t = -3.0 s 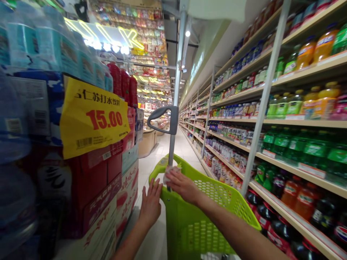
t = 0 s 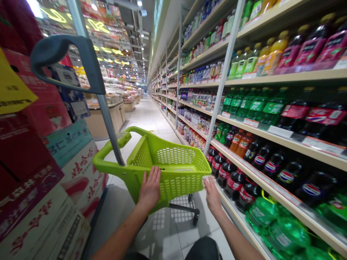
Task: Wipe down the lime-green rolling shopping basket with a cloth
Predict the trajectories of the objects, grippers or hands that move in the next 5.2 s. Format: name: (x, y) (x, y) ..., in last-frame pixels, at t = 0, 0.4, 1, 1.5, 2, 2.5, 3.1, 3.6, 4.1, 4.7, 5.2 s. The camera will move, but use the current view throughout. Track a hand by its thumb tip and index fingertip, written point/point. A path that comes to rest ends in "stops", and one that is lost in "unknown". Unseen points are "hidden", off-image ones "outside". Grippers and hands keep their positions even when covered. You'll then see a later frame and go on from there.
lime-green rolling shopping basket: (162, 169) (161, 170) (160, 171) (159, 171) (159, 168) (159, 170) (160, 173) (160, 175) (161, 173) (157, 176) (159, 176)
small white cloth: (207, 181) (209, 174) (197, 182) (186, 190) (176, 180) (166, 176) (158, 193) (144, 193) (124, 187) (118, 166) (135, 164)
left hand: (156, 187)/(161, 170) (154, 189)/(160, 171) (152, 192)/(159, 175) (150, 197)/(156, 180) (143, 204)/(151, 186) (136, 209)/(144, 189) (119, 212)/(126, 190) (114, 209)/(119, 186) (101, 212)/(104, 189) (101, 184)/(103, 165) (111, 181)/(115, 162)

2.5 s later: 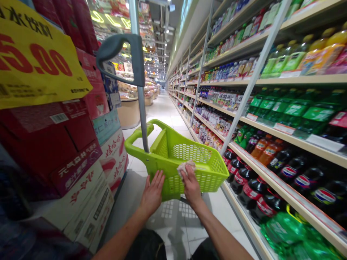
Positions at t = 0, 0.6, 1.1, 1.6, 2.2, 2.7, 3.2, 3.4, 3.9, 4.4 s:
small white cloth: (185, 168) (177, 182) (165, 179) (150, 171) (147, 151) (160, 152) (182, 160) (199, 163) (212, 168) (208, 166)
left hand: (157, 192)/(164, 176) (144, 192)/(150, 174) (140, 188)/(145, 169) (130, 188)/(134, 169) (133, 164)/(135, 148) (141, 163)/(144, 148) (159, 168)/(164, 155) (163, 170)/(167, 157) (169, 172)/(173, 159) (170, 172)/(174, 159)
right hand: (186, 184)/(180, 175) (176, 186)/(170, 180) (163, 183)/(156, 177) (148, 182)/(141, 177) (151, 157)/(145, 150) (162, 159)/(158, 153) (184, 166)/(179, 159) (196, 170)/(190, 162) (211, 176)/(205, 167) (210, 173)/(204, 165)

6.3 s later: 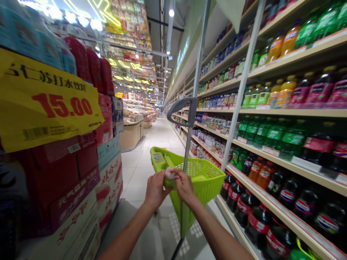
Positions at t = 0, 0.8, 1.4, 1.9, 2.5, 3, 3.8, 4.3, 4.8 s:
lime-green rolling shopping basket: (187, 181) (182, 177) (180, 178) (178, 179) (176, 180) stops
small white cloth: (171, 174) (191, 159) (196, 178) (199, 185) (199, 191) (193, 185) (206, 180) (193, 178) (194, 181)
left hand: (168, 186)/(168, 171) (181, 190)/(178, 180) (180, 190)/(178, 175) (179, 190)/(175, 175) (183, 191)/(182, 173) (182, 192)/(185, 176) (171, 191)/(175, 174) (176, 183)/(178, 172) (192, 185)/(194, 175)
right hand: (180, 174)/(173, 167) (196, 166)/(190, 159) (200, 184)/(193, 176) (199, 199)/(196, 187) (198, 203)/(195, 190) (191, 201)/(187, 189) (202, 193)/(198, 180) (193, 190)/(189, 178) (202, 185)/(202, 172)

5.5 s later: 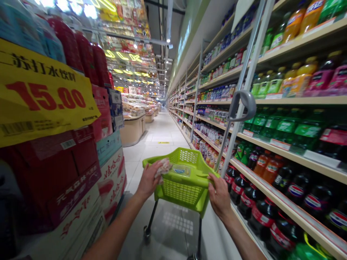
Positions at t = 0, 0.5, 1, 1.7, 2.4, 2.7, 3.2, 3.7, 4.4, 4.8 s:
lime-green rolling shopping basket: (182, 177) (184, 178) (184, 178) (178, 175) (189, 178) (189, 177) (191, 178) (189, 177) (191, 176) (187, 177)
small white cloth: (163, 168) (160, 167) (149, 160) (208, 181) (179, 167) (212, 178) (205, 176) (199, 174) (191, 174) (227, 179)
left hand: (159, 175)/(165, 164) (158, 172)/(163, 163) (151, 168)/(155, 159) (200, 183)/(206, 174) (180, 172)/(183, 163) (202, 182)/(209, 173) (196, 180)/(204, 171) (190, 179)/(199, 169) (180, 186)/(178, 168) (181, 181)/(177, 168)
right hand: (210, 183)/(208, 173) (213, 185)/(210, 176) (216, 187)/(214, 177) (214, 186)/(211, 174) (222, 188)/(222, 174) (223, 188)/(224, 174) (222, 188)/(225, 174) (223, 188)/(225, 175) (191, 184)/(186, 173) (230, 185)/(224, 177)

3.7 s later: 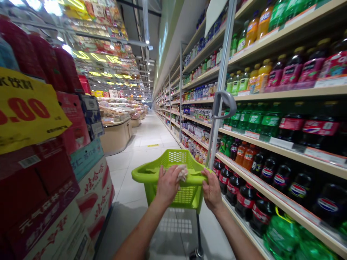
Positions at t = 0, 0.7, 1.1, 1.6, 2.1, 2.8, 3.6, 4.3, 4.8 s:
small white cloth: (182, 173) (174, 174) (207, 173) (203, 172) (185, 173) (194, 168) (183, 178) (194, 177) (202, 181)
left hand: (173, 179)/(181, 168) (164, 188)/(162, 170) (165, 182)/(161, 170) (168, 182)/(164, 171) (158, 183)/(154, 175) (165, 186)/(159, 181) (175, 195)/(168, 189) (197, 197)/(187, 186) (185, 188)/(181, 178)
right hand: (204, 182)/(204, 169) (174, 183)/(169, 173) (210, 178)/(204, 171) (205, 179)/(199, 172) (188, 182)/(181, 175) (194, 176)/(188, 169) (188, 185)/(182, 178) (201, 183)/(196, 173) (209, 189)/(202, 182)

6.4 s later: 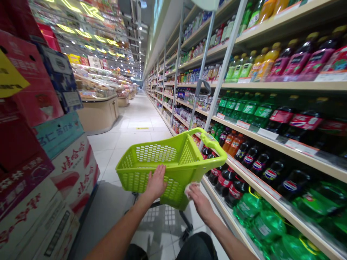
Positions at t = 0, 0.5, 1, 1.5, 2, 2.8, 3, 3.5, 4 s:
small white cloth: (190, 190) (188, 188) (179, 186) (156, 188) (137, 189) (129, 191) (134, 181) (147, 191) (153, 190)
left hand: (163, 182)/(166, 167) (158, 186)/(161, 169) (155, 190)/(158, 173) (136, 193)/(142, 176) (136, 192)/(139, 186) (126, 196)/(134, 187) (136, 191)/(144, 182) (151, 196)/(159, 190) (159, 194)/(167, 188)
right hand: (197, 192)/(189, 187) (189, 191)/(181, 185) (181, 191)/(173, 185) (158, 192)/(150, 187) (142, 199)/(137, 185) (178, 175)/(174, 168) stops

